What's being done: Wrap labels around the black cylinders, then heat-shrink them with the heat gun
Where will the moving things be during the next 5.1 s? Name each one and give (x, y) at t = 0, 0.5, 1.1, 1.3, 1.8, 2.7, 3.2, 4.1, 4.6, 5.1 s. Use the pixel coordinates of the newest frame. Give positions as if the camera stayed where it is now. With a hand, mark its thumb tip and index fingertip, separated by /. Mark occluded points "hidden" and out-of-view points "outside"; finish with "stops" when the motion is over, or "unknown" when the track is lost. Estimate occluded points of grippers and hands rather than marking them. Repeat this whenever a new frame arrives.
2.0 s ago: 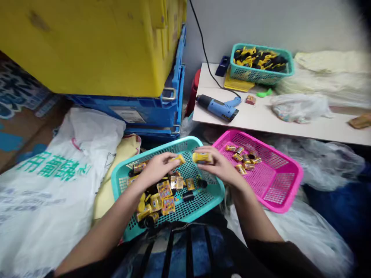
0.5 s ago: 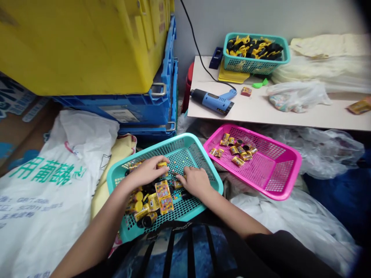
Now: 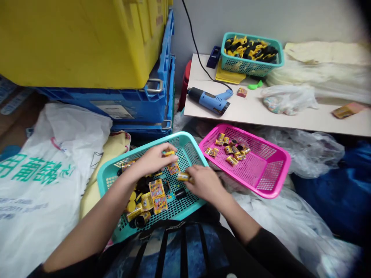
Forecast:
black cylinder with yellow label: hidden hidden hidden hidden (114, 184) (227, 150) hidden hidden hidden hidden
left hand: (181, 157)/(179, 153) (156, 168)/(158, 170) (136, 190)/(138, 184) (132, 214)/(136, 201) (115, 186)/(120, 178) (223, 150)/(222, 129) (128, 192)/(129, 193) (142, 209)/(145, 198) (226, 155)/(225, 131) (148, 227)/(150, 226)
right hand: (188, 180)/(188, 174) (173, 177)/(176, 176) (154, 172)/(155, 172) (133, 174)/(131, 163) (135, 188)/(129, 180) (260, 152)/(278, 142) (155, 188)/(152, 183) (224, 151)/(234, 140) (197, 181)/(194, 181) (156, 206)/(154, 201)

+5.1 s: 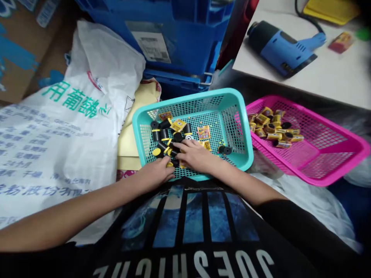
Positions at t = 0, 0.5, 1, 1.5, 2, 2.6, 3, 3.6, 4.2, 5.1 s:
black cylinder with yellow cap: hidden hidden hidden hidden hidden hidden hidden hidden (213, 125) (201, 130)
yellow printed label sleeve: hidden hidden hidden hidden (215, 142) (195, 125) (195, 128) stops
left hand: (173, 176)/(174, 176) (202, 133)/(209, 123) (184, 98)/(188, 102) (180, 149)/(182, 145) (178, 115)/(180, 118) (199, 127)/(193, 125) (197, 123)/(189, 120) (199, 125)/(189, 116) (193, 124)/(193, 121) (206, 134)/(204, 125)
right hand: (182, 162)/(180, 157) (193, 156)/(193, 152) (206, 153)/(205, 146) (189, 128)/(184, 122) (216, 130)/(215, 123) (198, 126)/(197, 130) (199, 126)/(203, 134) (202, 122)/(203, 133) (217, 127)/(213, 119) (212, 124)/(198, 123)

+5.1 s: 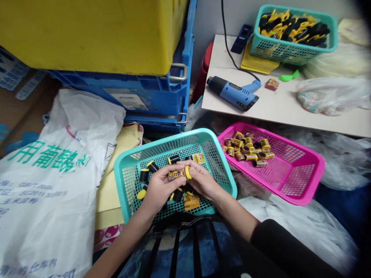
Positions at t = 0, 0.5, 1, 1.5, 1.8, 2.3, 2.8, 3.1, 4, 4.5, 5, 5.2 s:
black cylinder with yellow cap: (181, 174) (181, 182) (181, 193) (250, 158) hidden hidden hidden hidden hidden hidden hidden hidden
yellow printed label sleeve: (176, 175) (176, 183) (176, 194) (246, 157) hidden hidden hidden hidden hidden hidden hidden hidden
black cylinder with yellow cap: hidden hidden hidden hidden hidden (189, 160) (185, 161) (179, 171) (178, 176) (251, 155) hidden hidden
yellow printed label sleeve: hidden hidden hidden (181, 179) (180, 174) (166, 174) (165, 174) (165, 174) (172, 177) (246, 155) hidden hidden
left hand: (186, 178)/(183, 168) (189, 189)/(185, 177) (189, 199)/(187, 185) (182, 171)/(184, 163) (180, 170)/(180, 172) (167, 171)/(169, 170) (165, 170)/(167, 167) (166, 171)/(168, 166) (175, 174)/(178, 167) (176, 170)/(179, 164) (181, 176)/(184, 175) (183, 171)/(185, 167)
right hand: (189, 168)/(177, 165) (191, 179)/(180, 173) (189, 191)/(183, 182) (255, 164)/(260, 153) (233, 158)/(236, 152) (185, 165)/(187, 157) (184, 169)/(182, 154) (182, 177)/(180, 166) (186, 179)/(178, 164) (239, 161)/(249, 150) (200, 171)/(199, 171) (198, 166)/(197, 168)

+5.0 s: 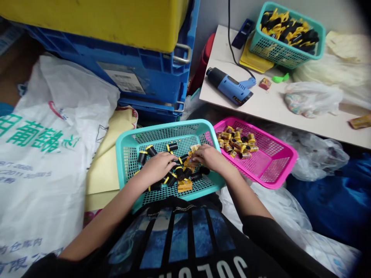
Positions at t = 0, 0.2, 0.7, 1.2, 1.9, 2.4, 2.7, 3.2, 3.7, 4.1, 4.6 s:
black cylinder with yellow cap: hidden hidden hidden (178, 148) (177, 147) (175, 150) (174, 157) (173, 159) (174, 161) (172, 163) (172, 160)
yellow printed label sleeve: (194, 152) (191, 153) (182, 146) (165, 147) (163, 148) (170, 151) (168, 157) (169, 160) (171, 163) (167, 163) (169, 161)
left hand: (175, 162)/(178, 161) (178, 157)/(179, 153) (178, 154)/(174, 156) (165, 142)/(161, 137) (160, 143)/(161, 142) (173, 154)/(171, 146) (179, 163)/(174, 152) (175, 162)/(175, 153) (166, 161)/(172, 155) (179, 168)/(177, 156) (167, 162)/(173, 150)
right hand: (193, 159)/(192, 159) (192, 153)/(191, 156) (184, 146)/(186, 149) (179, 155)/(175, 149) (183, 150)/(183, 142) (179, 155)/(180, 145) (182, 154)/(171, 148) (182, 155)/(174, 153) (185, 157)/(173, 155) (180, 161)/(167, 154) (183, 162)/(175, 149)

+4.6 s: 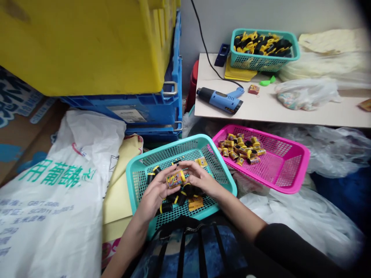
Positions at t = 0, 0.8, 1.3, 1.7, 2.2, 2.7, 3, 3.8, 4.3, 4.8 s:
black cylinder with yellow cap: (176, 178) (186, 177) (210, 172) hidden hidden hidden hidden hidden hidden hidden
yellow printed label sleeve: (174, 180) (182, 178) (207, 173) hidden hidden hidden hidden hidden hidden hidden
black cylinder with yellow cap: hidden hidden hidden hidden hidden hidden hidden (175, 166) (185, 159) (182, 172)
yellow printed label sleeve: hidden hidden hidden hidden (200, 167) (181, 166) (178, 166) (167, 175) (169, 173) (176, 174)
left hand: (172, 181)/(176, 168) (193, 184)/(186, 173) (215, 179)/(212, 162) (186, 185)/(193, 180) (178, 182)/(184, 177) (186, 172)/(180, 162) (180, 170)/(176, 169) (167, 172)/(165, 171) (168, 172)/(168, 168) (174, 174)/(176, 168)
right hand: (187, 179)/(179, 166) (195, 176)/(180, 165) (219, 172)/(209, 160) (224, 165)/(225, 161) (201, 170)/(200, 167) (184, 165)/(182, 166) (184, 163)/(189, 167) (177, 166)/(171, 165) (185, 164)/(187, 155) (185, 175)/(184, 165)

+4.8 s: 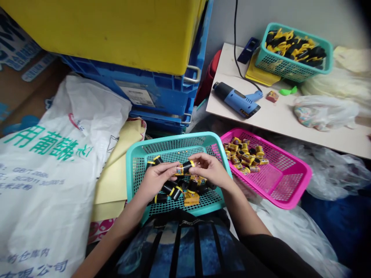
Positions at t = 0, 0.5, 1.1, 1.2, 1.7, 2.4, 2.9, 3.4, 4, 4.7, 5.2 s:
black cylinder with yellow cap: hidden hidden hidden hidden hidden hidden (181, 158) (186, 153) (182, 162) (177, 170) (188, 172)
yellow printed label sleeve: hidden hidden hidden hidden (204, 162) (192, 162) (166, 152) (164, 160) (170, 164) (170, 171) (184, 172)
left hand: (177, 169)/(179, 163) (185, 175)/(182, 167) (190, 178)/(188, 170) (190, 177)/(191, 170) (175, 170)/(179, 167) (176, 160)/(178, 158) (166, 153)/(162, 147) (163, 159)/(161, 159) (167, 159)/(169, 160) (180, 176)/(179, 165) (180, 170)/(182, 157)
right hand: (189, 172)/(188, 161) (189, 166)/(178, 165) (189, 171)/(181, 165) (190, 173)/(183, 164) (212, 160)/(213, 156) (196, 158)/(193, 156) (177, 160)/(176, 155) (190, 157)/(186, 147) (185, 164)/(182, 157) (185, 165)/(174, 159) (196, 181)/(198, 167)

